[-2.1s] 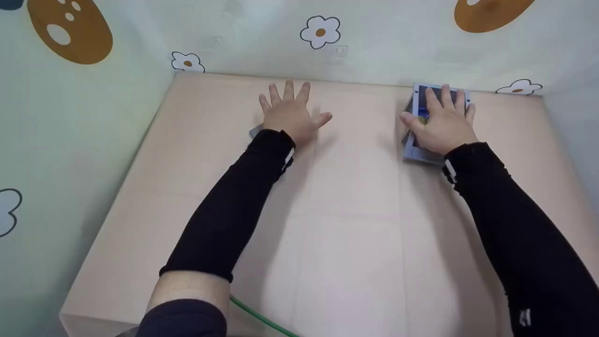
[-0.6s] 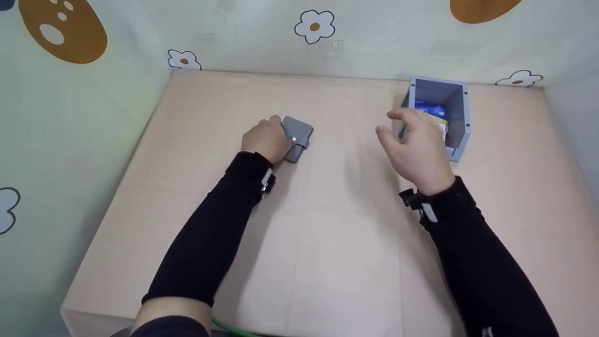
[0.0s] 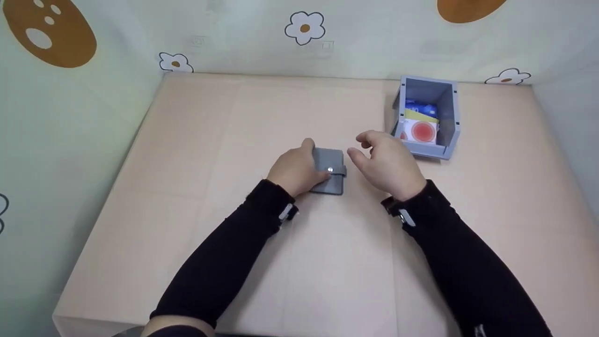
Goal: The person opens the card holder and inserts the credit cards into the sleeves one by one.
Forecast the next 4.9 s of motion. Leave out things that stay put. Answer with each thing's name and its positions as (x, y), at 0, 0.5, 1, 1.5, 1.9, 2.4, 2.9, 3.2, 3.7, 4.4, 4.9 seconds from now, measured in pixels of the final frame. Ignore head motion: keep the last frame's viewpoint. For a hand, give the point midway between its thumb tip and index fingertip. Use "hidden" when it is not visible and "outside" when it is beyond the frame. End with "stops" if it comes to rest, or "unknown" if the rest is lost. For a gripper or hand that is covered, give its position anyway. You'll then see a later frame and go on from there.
gray card holder: (328, 171) (345, 188) (346, 190) (346, 190) (346, 191) (347, 190) (347, 190) (348, 188) (357, 190) stops
left hand: (317, 163) (333, 180) (334, 181) (334, 181) (333, 180) (333, 181) (333, 180) (334, 180) (365, 195) stops
right hand: (349, 148) (346, 175) (343, 188) (347, 189) (348, 189) (350, 188) (363, 185) (370, 183) stops

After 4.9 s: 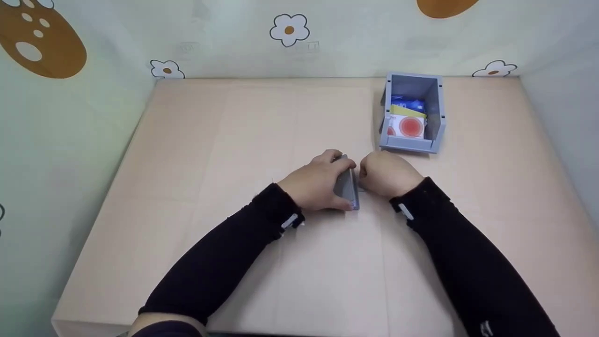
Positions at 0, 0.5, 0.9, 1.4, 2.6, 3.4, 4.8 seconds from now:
gray card holder: (344, 185) (341, 185) (339, 182) (330, 179) (327, 180) stops
white card with red circles: (406, 127) (406, 127) (406, 127) (406, 127) (406, 127) (399, 126) (409, 113)
left hand: (351, 189) (341, 180) (324, 172) (305, 171) (309, 177) (312, 175) (315, 155)
right hand: (362, 182) (366, 183) (369, 181) (370, 181) (366, 176) (402, 124) (416, 108)

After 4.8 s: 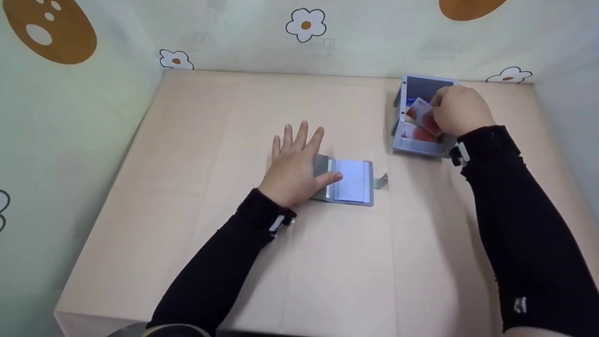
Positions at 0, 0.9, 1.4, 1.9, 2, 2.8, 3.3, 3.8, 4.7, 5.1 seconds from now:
white card with red circles: (424, 116) (379, 130) (360, 138) (337, 151) (334, 157) (328, 170) (329, 173) (330, 175) (342, 179) (347, 180)
left hand: (328, 155) (328, 142) (340, 131) (326, 139) (323, 143) (320, 156) (322, 159) (323, 162) (328, 168) (332, 173)
right hand: (431, 111) (384, 127) (365, 135) (355, 159) (356, 168) (356, 188) (357, 188) (356, 188) (357, 184) (357, 181)

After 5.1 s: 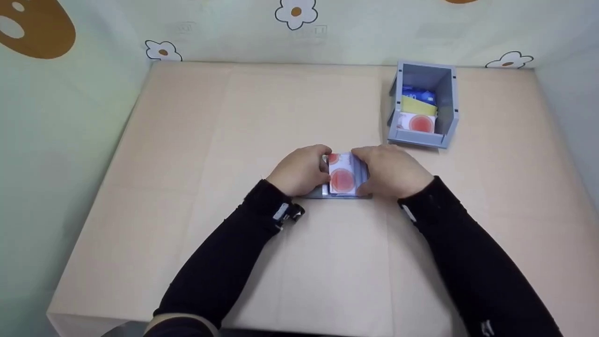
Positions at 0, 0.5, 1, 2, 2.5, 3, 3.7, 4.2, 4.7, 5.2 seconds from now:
white card with red circles: (342, 174) (343, 175) (346, 174) (348, 177) (346, 177) (336, 171) (322, 172) stops
left hand: (326, 166) (330, 170) (332, 170) (333, 173) (333, 168) (333, 158) (316, 156) (314, 161) (321, 176) (314, 177)
right hand: (352, 175) (352, 176) (351, 175) (354, 180) (351, 167) (342, 160) (342, 161) (350, 152) (398, 120) (408, 119)

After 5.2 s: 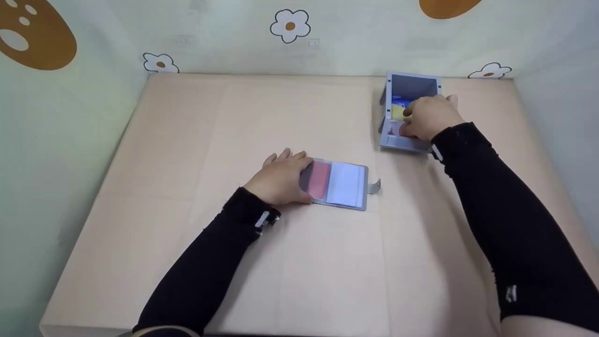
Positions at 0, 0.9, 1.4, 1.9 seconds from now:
white card with red circles: (399, 129) (397, 128) (400, 126) (410, 103)
right hand: (398, 126) (401, 131) (403, 124) (411, 97)

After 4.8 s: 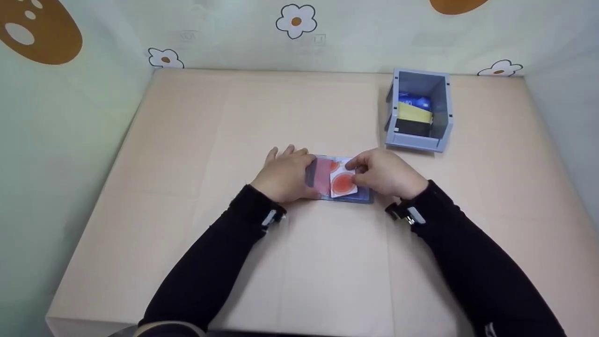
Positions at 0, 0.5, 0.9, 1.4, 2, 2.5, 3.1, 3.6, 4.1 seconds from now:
white card with red circles: (343, 179) (336, 174) (331, 174) (327, 174) (323, 175) stops
right hand: (347, 178) (339, 178) (337, 186) (332, 190) (327, 188) (325, 190) (344, 163) (398, 126) (404, 120)

